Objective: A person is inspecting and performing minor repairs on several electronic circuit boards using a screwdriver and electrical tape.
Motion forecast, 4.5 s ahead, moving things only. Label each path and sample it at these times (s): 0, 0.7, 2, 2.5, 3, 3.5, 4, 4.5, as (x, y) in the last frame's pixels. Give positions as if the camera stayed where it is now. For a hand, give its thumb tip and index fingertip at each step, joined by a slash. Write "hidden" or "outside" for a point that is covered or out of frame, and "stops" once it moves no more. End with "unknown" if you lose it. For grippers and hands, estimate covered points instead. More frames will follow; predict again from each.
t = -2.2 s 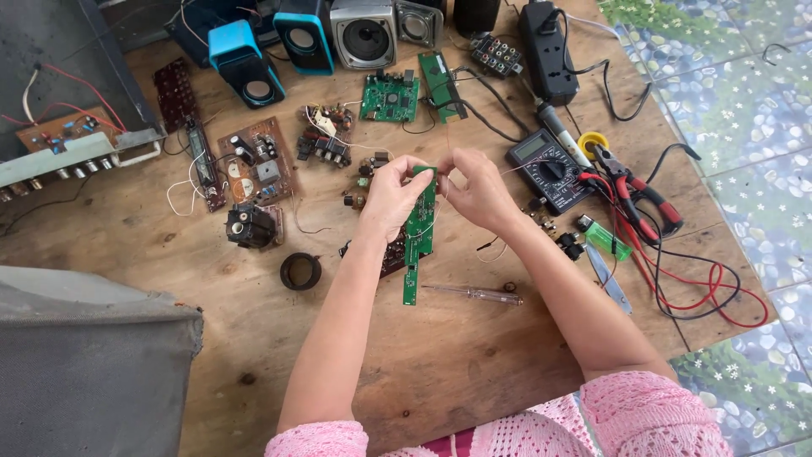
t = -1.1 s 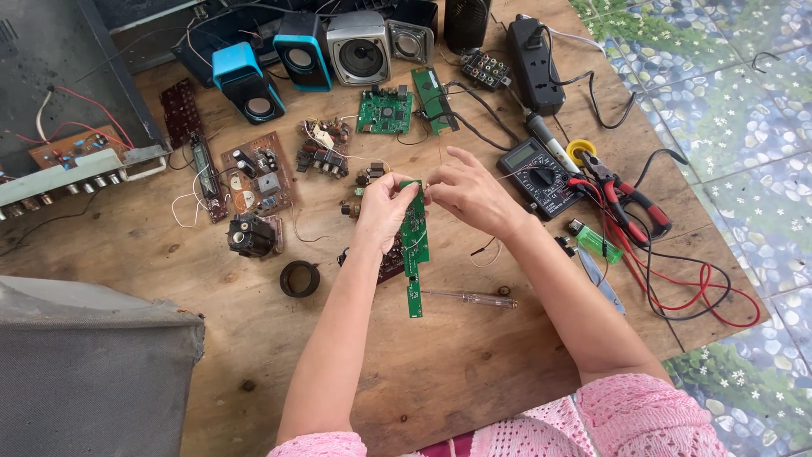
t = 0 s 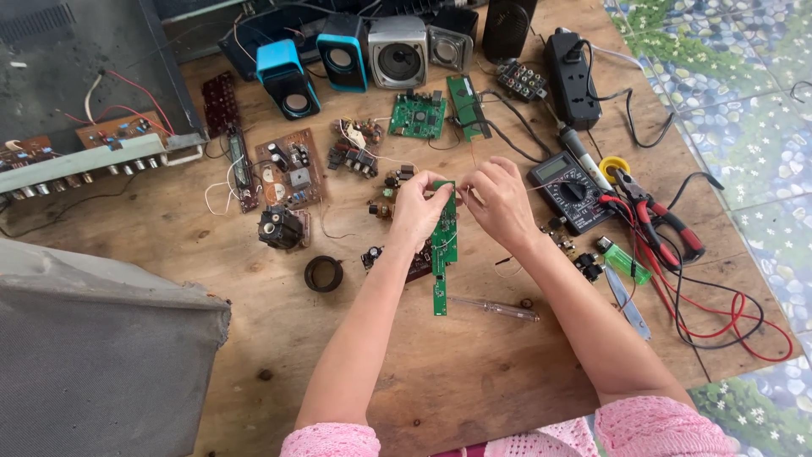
long narrow green circuit board: (443, 244) (441, 238) (443, 237) (443, 236) (395, 232) (310, 237) (317, 203) (368, 211)
dark brown circuit board with capacitors: (417, 264) (417, 264) (417, 264) (417, 264) (417, 264) (397, 262) (416, 234) (433, 202)
small tan circuit board with jacks: (390, 194) (390, 194) (390, 194) (390, 194) (390, 194) (390, 194) (390, 194) (388, 161)
left hand: (454, 188)/(453, 183) (449, 187)/(448, 182) (455, 184)/(455, 180) (457, 181)/(459, 176) (396, 177)/(398, 169) (285, 180)/(285, 174) (293, 171)/(292, 166) (333, 165)/(330, 163)
right hand: (461, 189)/(465, 190) (461, 189)/(462, 184) (464, 182)/(467, 185) (460, 187)/(461, 181) (474, 179)/(477, 171) (425, 285)/(403, 232) (433, 256)/(423, 209) (443, 224)/(441, 177)

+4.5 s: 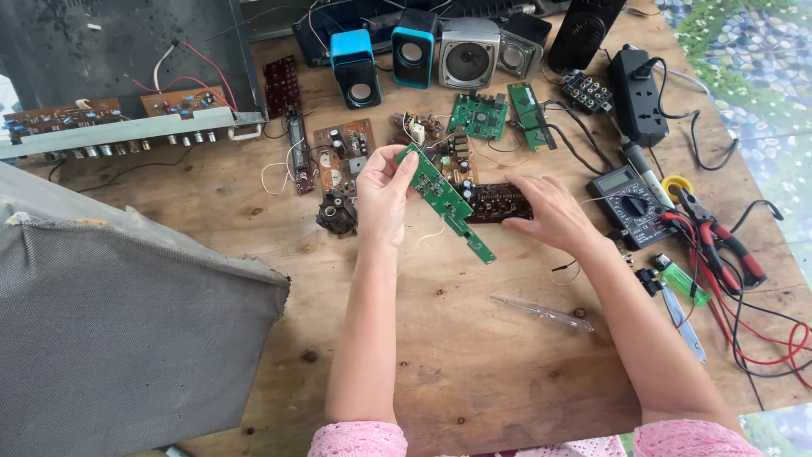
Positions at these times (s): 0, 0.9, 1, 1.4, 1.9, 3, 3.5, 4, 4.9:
long narrow green circuit board: (444, 203) (471, 180) (472, 180) (476, 179) (479, 175) (479, 187) (474, 185) (489, 182) (483, 242)
left hand: (417, 154)/(412, 152) (429, 155)/(419, 151) (432, 157)/(420, 151) (434, 163)/(422, 152) (429, 166)/(426, 143) (412, 157)/(409, 167) (406, 155)/(406, 166) (425, 168)/(425, 172) (447, 255)/(440, 237)
right hand: (503, 225)/(506, 178) (496, 205)/(496, 173) (502, 202)/(501, 170) (507, 200)/(506, 169) (526, 197)/(501, 196) (541, 184)/(504, 187) (543, 183)/(504, 184) (536, 199)/(521, 180) (533, 239)/(521, 236)

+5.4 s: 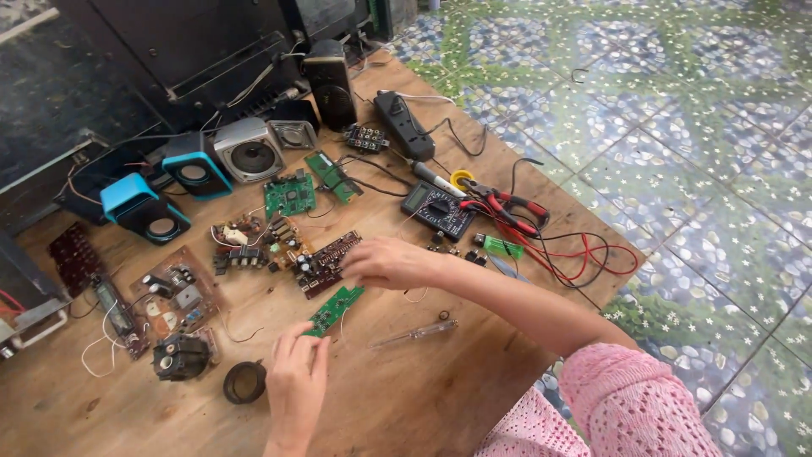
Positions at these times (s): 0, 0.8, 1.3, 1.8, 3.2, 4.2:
long narrow green circuit board: (337, 306) (324, 321) stops
right hand: (356, 285)/(345, 278) (139, 250)/(86, 254) (64, 326)/outside (112, 356)/(72, 364) unknown

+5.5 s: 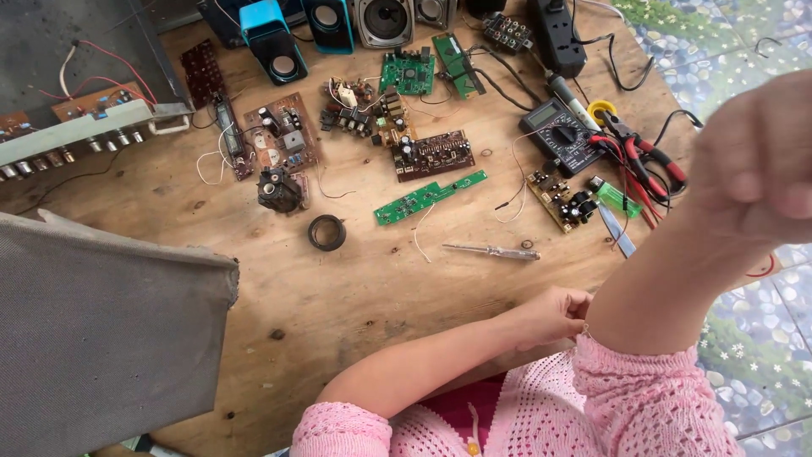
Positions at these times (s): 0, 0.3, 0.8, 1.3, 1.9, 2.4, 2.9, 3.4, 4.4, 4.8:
clear-handled tester screwdriver: (494, 251) (494, 251) (484, 247) (481, 220) (456, 194) (474, 209) (443, 229) (442, 228) (482, 214) (489, 207)
left hand: (590, 331)/(604, 326) (541, 289)/(552, 278) (398, 229)/(396, 211) (404, 224)/(384, 200) (404, 223)/(386, 204) (404, 221)/(389, 202) (406, 222)/(391, 202) (407, 223)/(391, 202) (388, 203)/(387, 214) (381, 200)/(386, 214)
right hand: outside/(804, 196) (508, 189)/(489, 179) (487, 256)/(494, 240) (485, 233)/(485, 220) (481, 209)/(459, 185) (471, 219)/(465, 207) (447, 237)/(438, 233) (446, 235)/(438, 231) (478, 224)/(476, 216) (483, 208)/(485, 205)

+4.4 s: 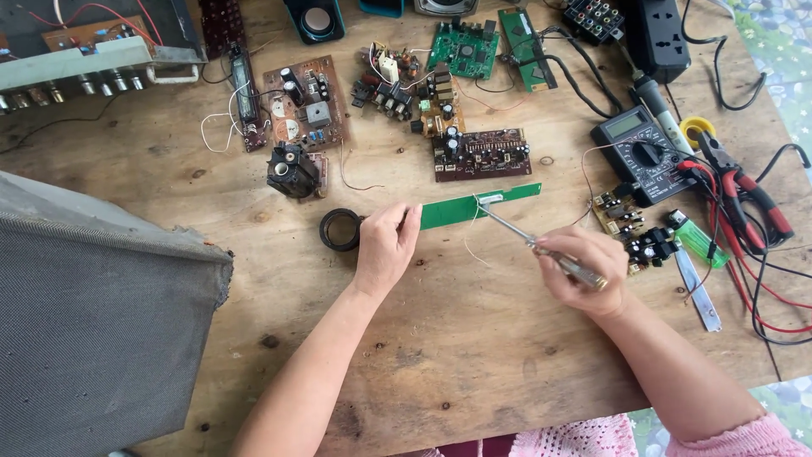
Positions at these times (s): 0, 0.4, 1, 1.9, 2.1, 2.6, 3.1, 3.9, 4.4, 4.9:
clear-handled tester screwdriver: (544, 249) (556, 241) (539, 237) (563, 231) (562, 236) (547, 237) (551, 235) (572, 240) (514, 291) (528, 293)
left hand: (420, 210)/(417, 223) (413, 206)/(416, 222) (412, 205)/(414, 228) (410, 205)/(411, 230) (411, 204)/(412, 230) (410, 204)/(412, 229) (410, 203)/(411, 230) (409, 205)/(412, 228) (411, 212)/(414, 211) (432, 236)/(430, 226)
right hand: (535, 258)/(534, 247) (545, 239)/(547, 235) (535, 235)/(534, 233) (557, 226)/(556, 227) (554, 226)/(552, 229) (545, 230)/(543, 232) (546, 226)/(545, 232) (567, 233)/(565, 235) (531, 307)/(524, 303) (602, 251)/(590, 243)

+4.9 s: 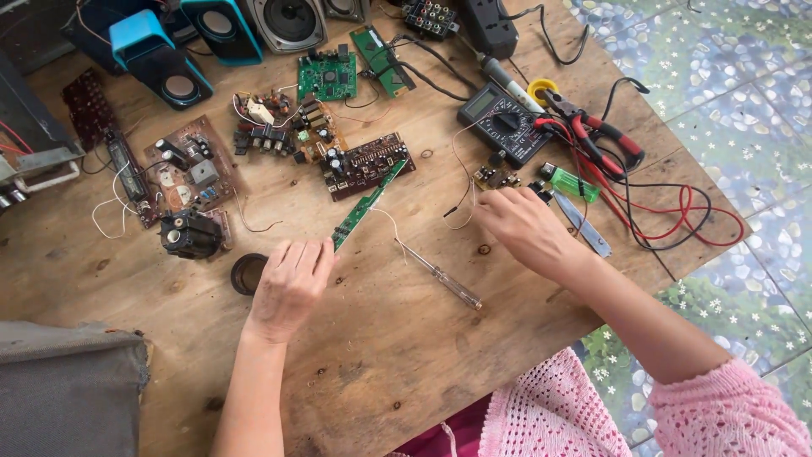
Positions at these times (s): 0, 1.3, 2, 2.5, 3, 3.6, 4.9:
long narrow green circuit board: (365, 207) (396, 195) (383, 213) (378, 214) (376, 201) (369, 207) (366, 209)
thin wire with black connector: (467, 175) (467, 175) (421, 154) (414, 150) (416, 158) (412, 160) (424, 155)
left hand: (332, 252)/(328, 244) (399, 245)/(400, 244) (384, 238)/(390, 238) (374, 239)/(381, 235) (370, 237)/(372, 222) stops
right hand: (488, 218)/(476, 214) (576, 157)/(582, 136) (467, 185)/(456, 140) (411, 163)/(412, 149) (415, 161)/(424, 143) (407, 165)/(417, 149) (376, 233)/(375, 234)

